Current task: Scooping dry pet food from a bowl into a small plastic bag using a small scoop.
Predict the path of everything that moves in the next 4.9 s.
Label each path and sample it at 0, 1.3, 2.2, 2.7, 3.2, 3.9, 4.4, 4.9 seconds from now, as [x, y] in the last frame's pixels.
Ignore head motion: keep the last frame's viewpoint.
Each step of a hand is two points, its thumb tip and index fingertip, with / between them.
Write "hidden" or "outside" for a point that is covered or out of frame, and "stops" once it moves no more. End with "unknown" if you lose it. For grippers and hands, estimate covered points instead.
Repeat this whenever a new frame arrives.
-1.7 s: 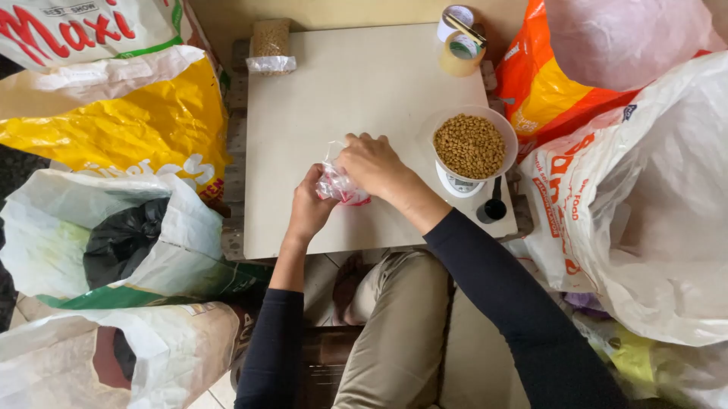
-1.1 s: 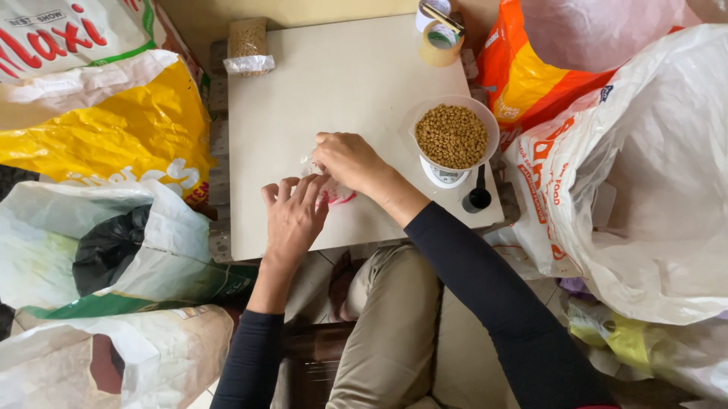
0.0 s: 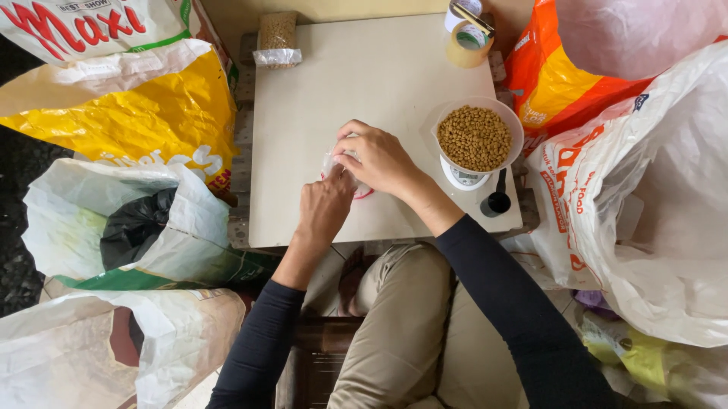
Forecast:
red and white pack of plastic bags: [350, 182] [304, 160] stops
small clear plastic bag: hidden [430, 169] [373, 133] [391, 138] [397, 132] [387, 132] [387, 145] [391, 128]
left hand: [347, 188]/[341, 184] [414, 169]/[417, 147] [412, 148]/[391, 147] [396, 143]/[398, 145] [386, 132]/[388, 133] [372, 128]/[374, 135] [374, 123]/[369, 140] [388, 140]/[385, 137]
right hand: [343, 156]/[341, 160] [409, 127]/[412, 132] [399, 139]/[405, 145] [411, 137]/[408, 133] [413, 140]/[416, 137] [401, 141]/[401, 142] [406, 132]/[406, 154] [423, 119]/[427, 126]

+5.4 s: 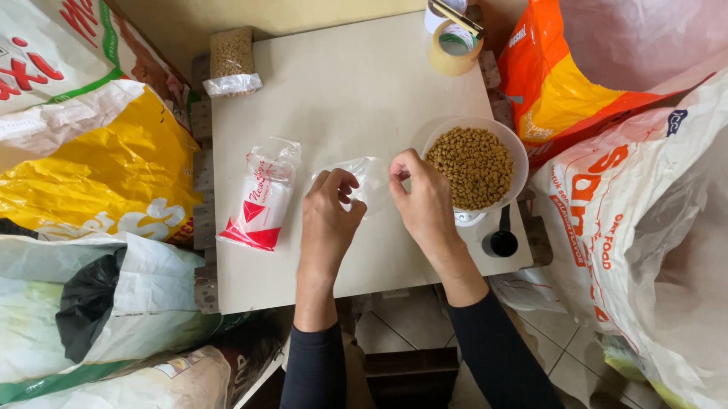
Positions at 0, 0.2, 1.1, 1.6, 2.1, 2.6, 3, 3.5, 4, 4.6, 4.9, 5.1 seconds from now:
small clear plastic bag: [357, 180] [363, 176] [343, 193] [266, 143] [361, 179] [347, 182] [370, 186] [384, 173] [391, 169] [392, 182] [394, 174] [353, 158]
small black scoop: [504, 237] [504, 237] [513, 259] [519, 152] [467, 157] [484, 154] [508, 147] [506, 147] [487, 138] [414, 149] [438, 126] [476, 121]
left hand: [352, 204]/[357, 188] [356, 199]/[362, 188] [329, 197]/[351, 189] [240, 155]/[274, 141] [364, 182]/[379, 172] [367, 185]/[389, 164] [369, 181]/[361, 172] [374, 163]/[378, 157] [388, 165]/[390, 162] [385, 164]/[387, 161] [381, 164]/[381, 159] [331, 155]/[330, 150]
right hand: [391, 175]/[393, 174] [400, 168]/[401, 164] [507, 238]/[517, 241] [540, 159]/[537, 156] [490, 174]/[487, 158] [507, 180]/[508, 166] [528, 177]/[531, 165] [514, 183]/[515, 173] [506, 165]/[506, 160] [443, 178]/[440, 170] [463, 160]/[462, 152] [499, 153]/[500, 145]

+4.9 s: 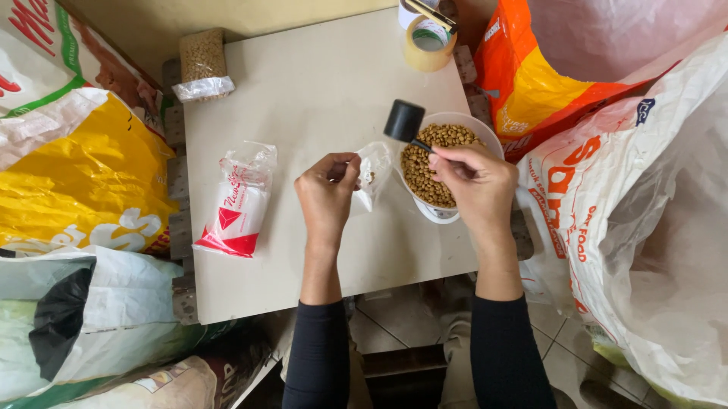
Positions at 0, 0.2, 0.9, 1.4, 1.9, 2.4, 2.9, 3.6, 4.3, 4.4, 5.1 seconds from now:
small clear plastic bag: [367, 174] [321, 160] [349, 159] [377, 165] [374, 163] [368, 173] [312, 155] [353, 164] [355, 165] [356, 162] [364, 162]
small black scoop: [406, 124] [444, 118] [450, 147] [465, 142] [451, 130] [383, 145] [452, 130] [440, 167] [474, 137] [479, 139] [468, 141]
left hand: [354, 164]/[354, 159] [298, 158]/[296, 153] [361, 168]/[365, 167] [373, 168]/[369, 170] [363, 162]/[365, 164] [359, 160]/[359, 163] [289, 153]/[289, 160] [358, 170]/[362, 167] [363, 171]/[367, 168] [365, 168]/[369, 166] [362, 164]/[364, 166]
right hand: [433, 157]/[431, 149] [470, 148]/[470, 140] [483, 166]/[481, 154] [482, 174]/[483, 164] [475, 156]/[474, 150] [417, 173]/[412, 164] [482, 151]/[485, 141] [479, 170]/[473, 157] [501, 163]/[503, 147] [503, 167]/[502, 155] [485, 164]/[486, 157]

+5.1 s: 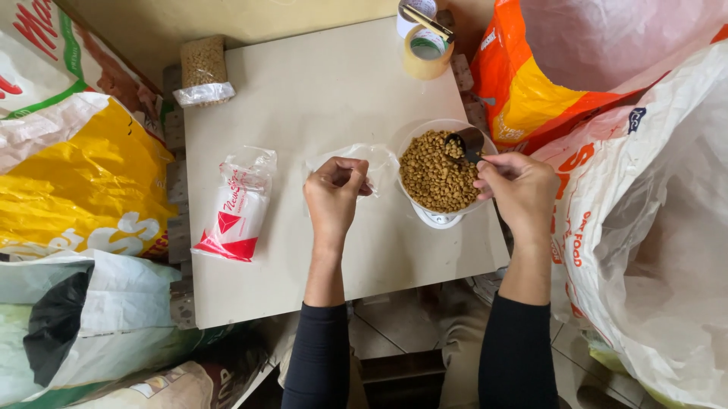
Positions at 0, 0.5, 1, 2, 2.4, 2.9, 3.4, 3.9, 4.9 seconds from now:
small clear plastic bag: [364, 165] [365, 160] [363, 169] [378, 171] [355, 179] [396, 174] [385, 165] stops
small black scoop: [466, 145] [429, 129] [380, 141] [441, 139] [469, 144] [480, 147] [438, 127] [406, 133] [483, 156]
left hand: [362, 167]/[364, 169] [359, 161]/[363, 163] [356, 160]/[360, 162] [368, 172]/[371, 175] [337, 166]/[339, 167] [389, 173]/[394, 179] [368, 162]/[373, 163] [369, 160]/[373, 160] [370, 168]/[372, 168]
right hand: [483, 167]/[483, 161] [452, 161]/[454, 153] [408, 171]/[406, 166] [464, 159]/[466, 149] [486, 173]/[488, 162] [487, 172]/[488, 166] [462, 160]/[462, 153] [440, 163]/[439, 152] [492, 185]/[491, 175]

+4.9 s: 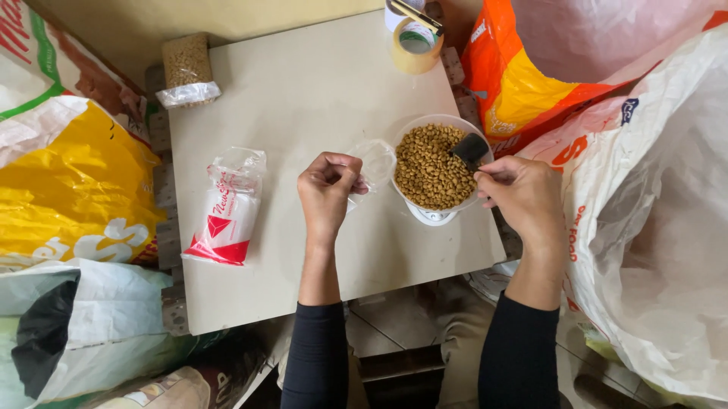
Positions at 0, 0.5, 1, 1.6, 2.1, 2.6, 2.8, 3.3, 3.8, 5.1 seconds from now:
small clear plastic bag: [371, 167] [368, 164] [363, 163] [362, 163] [358, 165] [349, 172] [349, 174] [368, 173] stops
small black scoop: [470, 151] [456, 138] [394, 125] [397, 118] [417, 140] [418, 155] [410, 174] [431, 152] [455, 144] [384, 126]
left hand: [354, 165]/[356, 165] [351, 159]/[353, 163] [348, 156]/[350, 161] [343, 157]/[345, 160] [341, 157]/[341, 159] [331, 157]/[331, 157] [331, 157]/[332, 158] [352, 162]/[354, 162] [354, 162]/[358, 161] [351, 160]/[352, 158]
right hand: [479, 180]/[478, 170] [484, 159]/[482, 154] [423, 162]/[422, 154] [429, 153]/[428, 145] [439, 166]/[436, 157] [460, 168]/[453, 154] [455, 181]/[447, 167] [469, 156]/[467, 145] [475, 172]/[479, 162] [414, 167]/[416, 159]

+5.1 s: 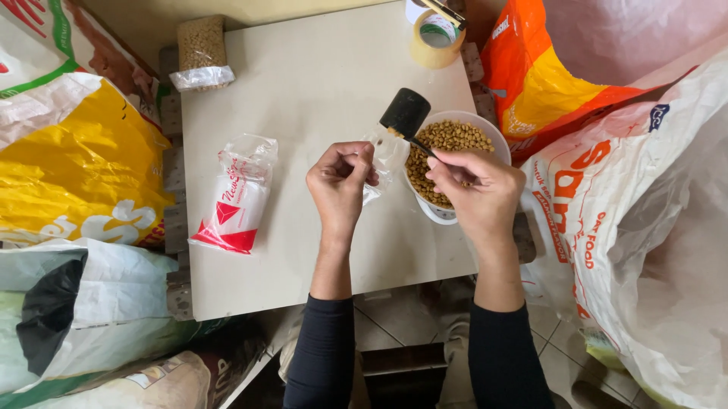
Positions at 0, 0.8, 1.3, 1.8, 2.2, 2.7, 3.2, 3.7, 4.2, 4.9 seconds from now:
small clear plastic bag: [382, 162] [347, 158] [381, 162] [397, 157] [393, 157] [387, 156] [380, 158] [380, 156] [384, 159] [387, 163]
small black scoop: [406, 117] [454, 125] [433, 149] [482, 144] [487, 145] [457, 121] [397, 123] [448, 105] [487, 128] [492, 149]
left hand: [368, 150]/[370, 149] [321, 144]/[321, 142] [363, 150]/[363, 150] [381, 159]/[385, 153] [375, 154]/[379, 153] [370, 152]/[372, 151] [367, 151]/[369, 151] [364, 147]/[364, 147] [357, 148]/[359, 150] [377, 158]/[374, 160]
right hand: [434, 160]/[437, 152] [479, 147]/[479, 144] [470, 161]/[467, 148] [504, 173]/[505, 162] [506, 166]/[500, 162] [484, 151]/[483, 146] [429, 159]/[429, 152] [473, 149]/[473, 141] [509, 156]/[512, 145] [411, 157]/[436, 144]

